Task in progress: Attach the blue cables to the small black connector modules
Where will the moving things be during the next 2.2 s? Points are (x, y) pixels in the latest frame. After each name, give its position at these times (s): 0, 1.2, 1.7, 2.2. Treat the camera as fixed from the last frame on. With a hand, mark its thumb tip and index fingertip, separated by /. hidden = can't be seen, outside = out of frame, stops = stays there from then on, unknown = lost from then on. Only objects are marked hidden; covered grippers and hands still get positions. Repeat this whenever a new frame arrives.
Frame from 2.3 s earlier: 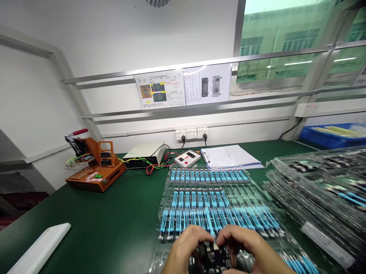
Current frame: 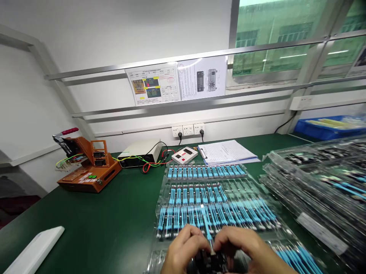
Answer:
small black connector module: (209, 263) (208, 267) (210, 259) (211, 251)
blue ribbon cable: (206, 225) (204, 234) (207, 229) (210, 224)
left hand: outside/(209, 256) outside/(210, 266) unknown

